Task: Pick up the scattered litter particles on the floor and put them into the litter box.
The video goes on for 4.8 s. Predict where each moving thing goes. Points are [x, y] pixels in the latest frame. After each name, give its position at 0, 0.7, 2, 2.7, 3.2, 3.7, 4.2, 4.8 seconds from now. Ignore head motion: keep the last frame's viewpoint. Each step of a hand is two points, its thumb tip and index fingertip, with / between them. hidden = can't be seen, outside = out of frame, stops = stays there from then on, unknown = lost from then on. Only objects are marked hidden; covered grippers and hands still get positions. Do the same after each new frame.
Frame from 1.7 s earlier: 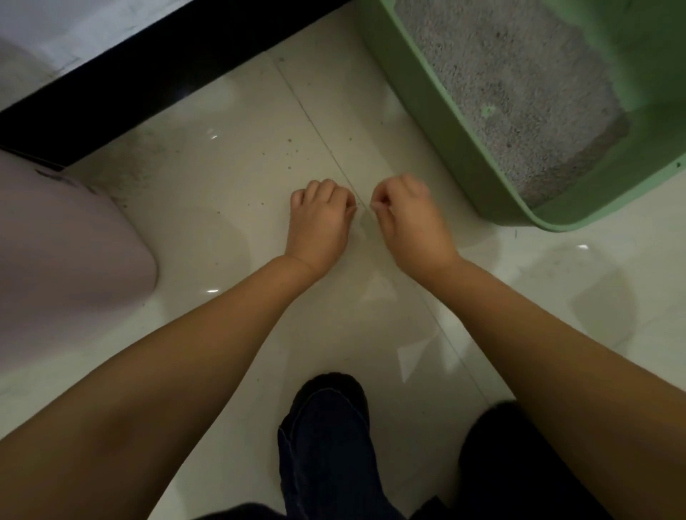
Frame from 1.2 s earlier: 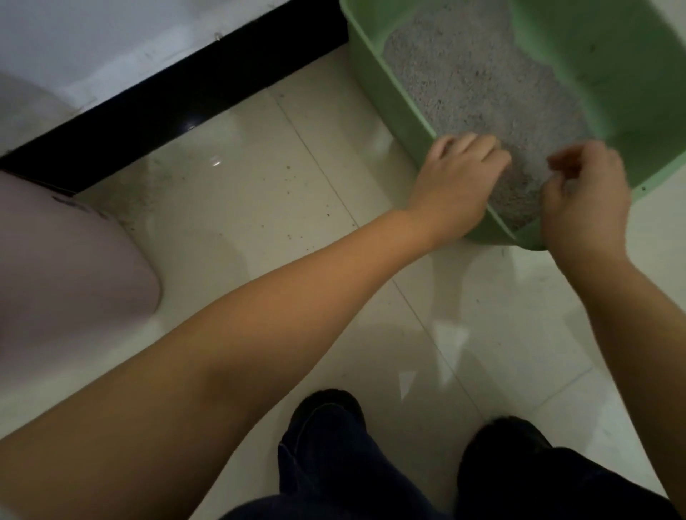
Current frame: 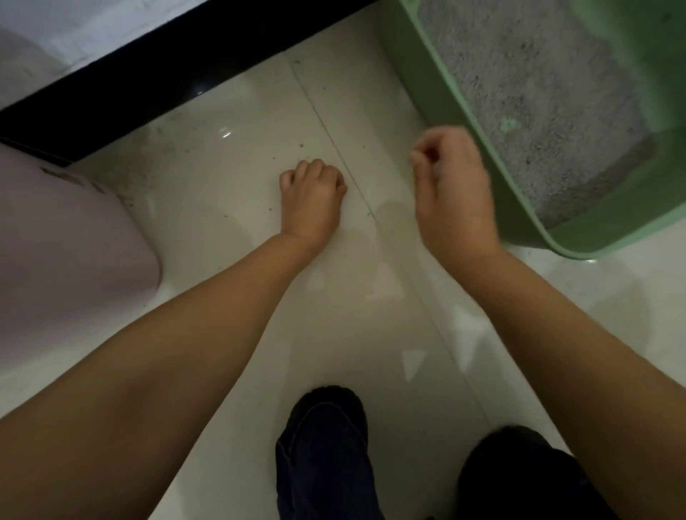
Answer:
left hand: [338, 179]/[334, 180] [378, 178]/[382, 166] [492, 116]/[477, 124] [289, 255]/[285, 253] [301, 220]/[297, 224] [381, 176]/[374, 181] [374, 158]/[374, 149] [297, 215]/[292, 212]
right hand: [420, 151]/[415, 154] [428, 180]/[420, 177] [599, 97]/[582, 96] [333, 236]/[331, 223] [327, 230]/[333, 230] [602, 141]/[596, 121] [444, 154]/[429, 138] [313, 220]/[316, 216]

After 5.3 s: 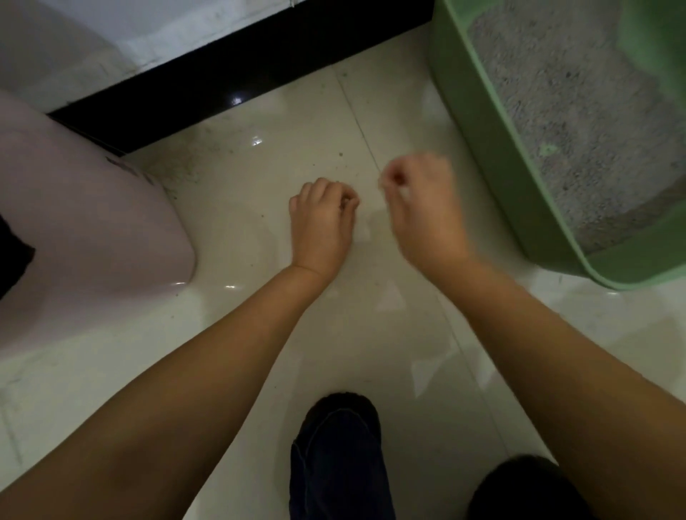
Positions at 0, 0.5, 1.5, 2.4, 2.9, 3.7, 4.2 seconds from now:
left hand: [353, 199]/[349, 205] [460, 160]/[464, 154] [380, 122]/[375, 133] [309, 220]/[302, 210] [305, 205]/[304, 213] [458, 182]/[437, 195] [337, 205]/[331, 197]
right hand: [388, 177]/[387, 179] [593, 128]/[604, 108] [408, 108]/[400, 111] [332, 220]/[338, 207] [334, 208]/[337, 209] [524, 175]/[518, 184] [348, 211]/[351, 198]

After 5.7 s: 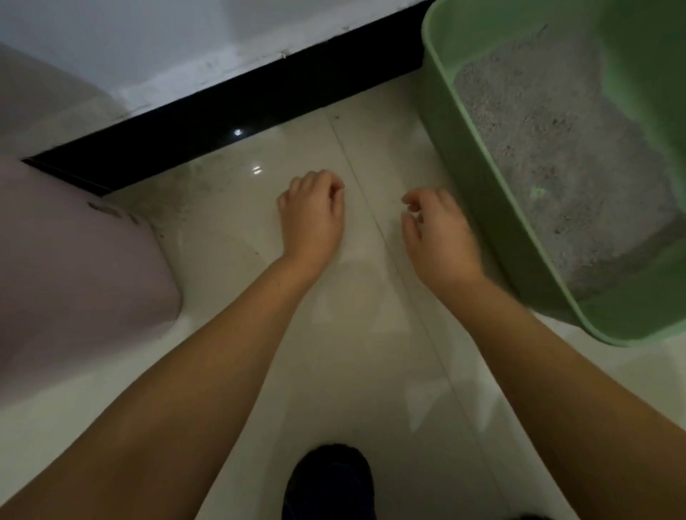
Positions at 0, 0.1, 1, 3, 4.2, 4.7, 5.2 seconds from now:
left hand: [337, 192]/[339, 189] [323, 201]/[319, 186] [336, 182]/[330, 183] [551, 166]/[549, 160] [465, 115]/[448, 145] [400, 196]/[410, 181] [307, 211]/[297, 198]
right hand: [408, 211]/[406, 197] [401, 209]/[405, 196] [473, 130]/[465, 133] [445, 241]/[439, 231] [533, 148]/[527, 153] [490, 220]/[470, 201] [335, 191]/[336, 177]

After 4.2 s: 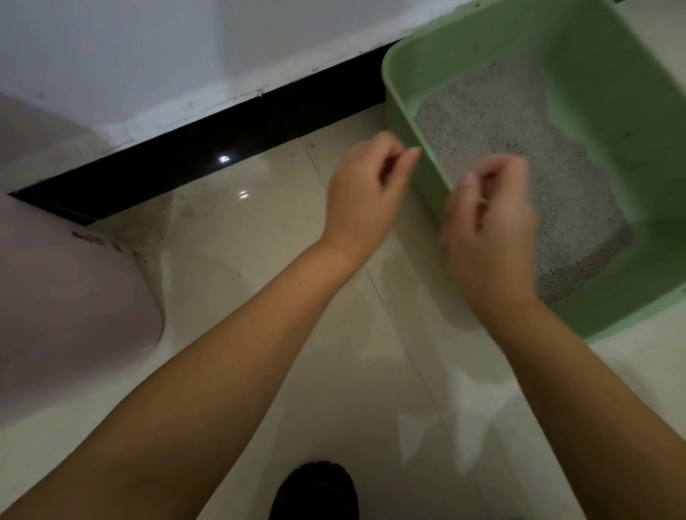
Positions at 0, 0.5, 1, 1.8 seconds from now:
left hand: [411, 146]/[400, 171] [366, 216]/[375, 203] [284, 233]/[274, 222] [335, 187]/[331, 193]
right hand: [469, 172]/[465, 176] [443, 235]/[425, 219] [309, 214]/[310, 201] [378, 191]/[368, 185]

